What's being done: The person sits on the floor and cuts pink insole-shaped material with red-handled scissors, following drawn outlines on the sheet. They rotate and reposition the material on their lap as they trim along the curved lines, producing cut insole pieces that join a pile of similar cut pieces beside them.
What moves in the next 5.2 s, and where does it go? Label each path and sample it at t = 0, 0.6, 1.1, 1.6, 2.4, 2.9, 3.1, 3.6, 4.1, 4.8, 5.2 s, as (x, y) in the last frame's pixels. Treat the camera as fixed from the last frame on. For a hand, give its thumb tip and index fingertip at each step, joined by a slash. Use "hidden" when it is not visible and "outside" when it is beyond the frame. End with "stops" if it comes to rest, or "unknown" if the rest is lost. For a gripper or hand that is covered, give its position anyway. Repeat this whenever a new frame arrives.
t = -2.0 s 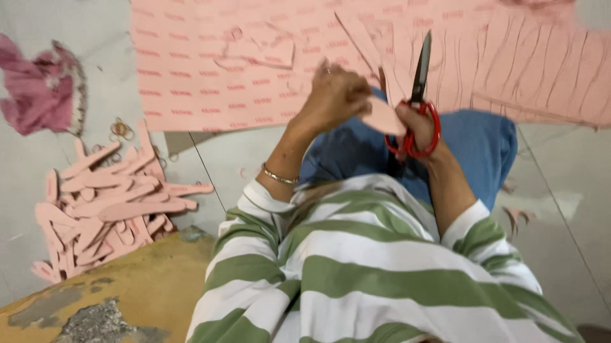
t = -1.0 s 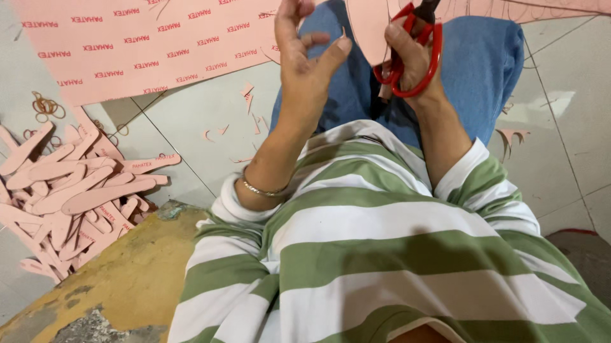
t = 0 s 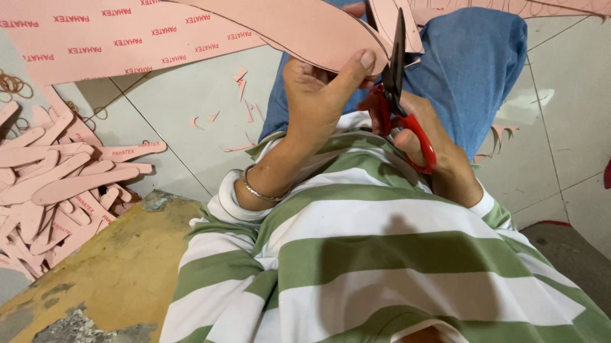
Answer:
red-handled scissors: (393, 95) (396, 98) (398, 99) (399, 103) (399, 108) (397, 109) (397, 110) (395, 112) (391, 123) (392, 118) (392, 117)
pink insole-shaped piece: (291, 19) (301, 23) (304, 25) (318, 30) (328, 36) (334, 36) (345, 39) (342, 43) (348, 48) stops
left hand: (366, 55)/(360, 25) (369, 62)/(364, 54) (370, 65)/(368, 58) (366, 73)/(357, 57) (375, 85)/(375, 80) (376, 89)/(373, 87) (374, 99)/(373, 84) (371, 101)/(371, 84) (370, 69)/(363, 44) stops
right hand: (411, 142)/(365, 106) (419, 141)/(365, 111) (424, 141)/(369, 118) (414, 142)/(385, 131) (418, 140)/(385, 132) (410, 139)/(383, 133) (415, 138)/(375, 128) (408, 136)/(385, 138) (395, 142)/(375, 129) (396, 139)/(380, 140) (391, 139)/(380, 143)

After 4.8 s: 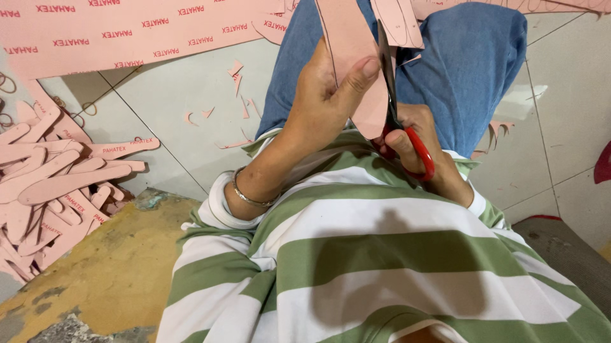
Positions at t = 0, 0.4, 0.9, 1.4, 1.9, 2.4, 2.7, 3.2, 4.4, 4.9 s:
red-handled scissors: (393, 116) (393, 115) (398, 114) (391, 113) (399, 115) (399, 112) (406, 118) (409, 112) (409, 93) (437, 66)
pink insole-shaped piece: (348, 43) (350, 44) (365, 54) (356, 60) (372, 71) (372, 67) (371, 75) (378, 81) (383, 89) (373, 82)
left hand: (371, 66)/(367, 41) (370, 66)/(366, 39) (386, 84)/(382, 45) (365, 52)/(368, 46) (382, 66)/(389, 52) (378, 63)/(386, 66) (356, 34)/(353, 44) (362, 38)/(353, 48) (373, 60)/(375, 62) (382, 53)/(379, 62)
right hand: (397, 138)/(380, 138) (393, 138)/(379, 141) (404, 133)/(375, 130) (392, 135)/(376, 138) (404, 136)/(375, 131) (403, 136)/(381, 139) (405, 134)/(380, 134) (414, 145)/(396, 129) (394, 110)/(386, 106) (440, 106)/(402, 76)

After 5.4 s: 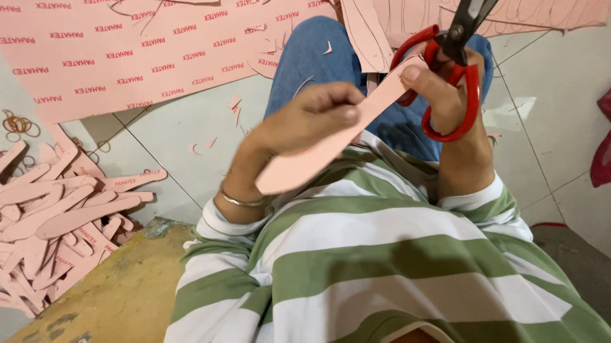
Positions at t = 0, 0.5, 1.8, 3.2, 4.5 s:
red-handled scissors: (453, 43) (425, 71) (365, 88) (370, 99) (376, 110)
pink insole-shaped piece: (339, 131) (339, 21) (227, 25) (294, 24) (333, 34)
left hand: (362, 113)/(370, 116) (365, 85)/(378, 69) (340, 65)/(320, 43) (336, 60)/(309, 19) (357, 83)/(311, 7)
right hand: (417, 73)/(410, 75) (384, 93)/(378, 91) (372, 131)/(343, 100) (377, 136)/(367, 132) (388, 142)/(371, 143)

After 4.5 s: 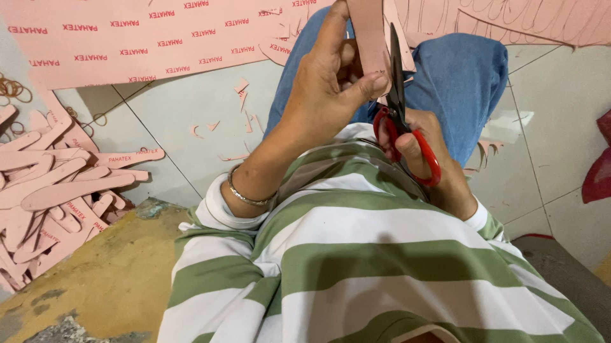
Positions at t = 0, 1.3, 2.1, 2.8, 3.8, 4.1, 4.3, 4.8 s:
red-handled scissors: (398, 110) (399, 110) (394, 109) (392, 116) (415, 100) (421, 100) (402, 108) (421, 88)
pink insole-shaped piece: (367, 24) (373, 18) (364, 12) (356, 20) (357, 25) (368, 24) (346, 37) (323, 51)
left hand: (384, 79)/outside (382, 70)/(362, 12) (379, 66)/(358, 10) (370, 51)/(356, 33) (369, 55)/(356, 49) (377, 66)/(364, 66) (355, 37)/(353, 24) (327, 26)/outside
right hand: (411, 143)/(387, 142) (409, 142)/(389, 142) (397, 133)/(389, 143) (390, 139)/(379, 148) (401, 123)/(385, 129) (389, 122)/(390, 131) (375, 137)/(382, 141) (405, 123)/(388, 106)

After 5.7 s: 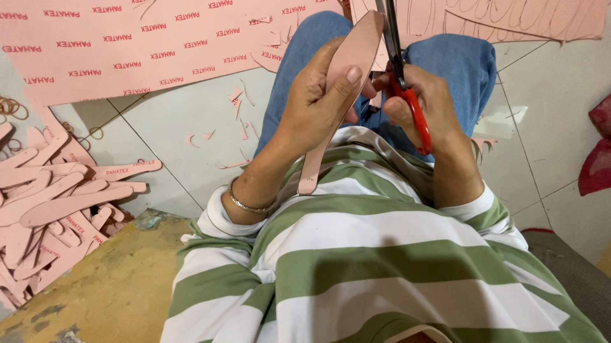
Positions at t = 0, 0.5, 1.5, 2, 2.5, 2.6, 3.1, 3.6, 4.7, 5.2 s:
red-handled scissors: (398, 74) (396, 73) (400, 75) (400, 76) (402, 71) (401, 71) (397, 75) (396, 76) (412, 87) (409, 88)
pink insole-shaped piece: (342, 93) (343, 94) (341, 93) (339, 96) (337, 96) (336, 95) (337, 95) (337, 95) (346, 104) (350, 102)
left hand: (354, 70)/(361, 39) (356, 72)/(360, 37) (352, 77)/(356, 32) (353, 80)/(358, 39) (350, 79)/(354, 36) (349, 77)/(351, 33) (349, 75)/(352, 33) (350, 75)/(354, 37) (357, 96)/(368, 56) (363, 94)/(370, 54)
right hand: (390, 108)/(383, 87) (394, 107)/(382, 86) (384, 129)/(387, 79) (383, 123)/(386, 85) (396, 123)/(383, 85) (397, 124)/(384, 86) (391, 118)/(387, 91) (398, 128)/(383, 91) (398, 134)/(410, 108) (411, 132)/(395, 109)

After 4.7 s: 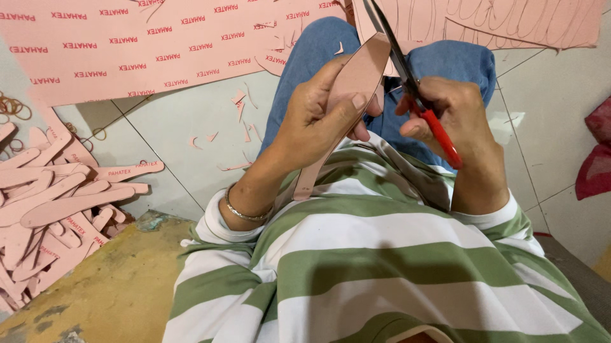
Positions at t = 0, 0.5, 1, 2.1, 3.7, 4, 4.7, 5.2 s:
red-handled scissors: (412, 91) (409, 92) (412, 99) (412, 113) (385, 94) (387, 81) (395, 72) (392, 71)
pink insole-shaped piece: (347, 107) (352, 105) (356, 106) (346, 113) (309, 65) (314, 53) hidden hidden
left hand: (358, 99)/(369, 61) (364, 98)/(371, 59) (368, 102)/(375, 67) (379, 96)/(374, 96) unknown
right hand: (399, 137)/(410, 111) (411, 134)/(395, 112) (432, 138)/(387, 118) (383, 162)/(414, 104) (373, 128)/(370, 131) (365, 105)/(364, 111) (382, 61)/(376, 71) (374, 64)/(368, 74)

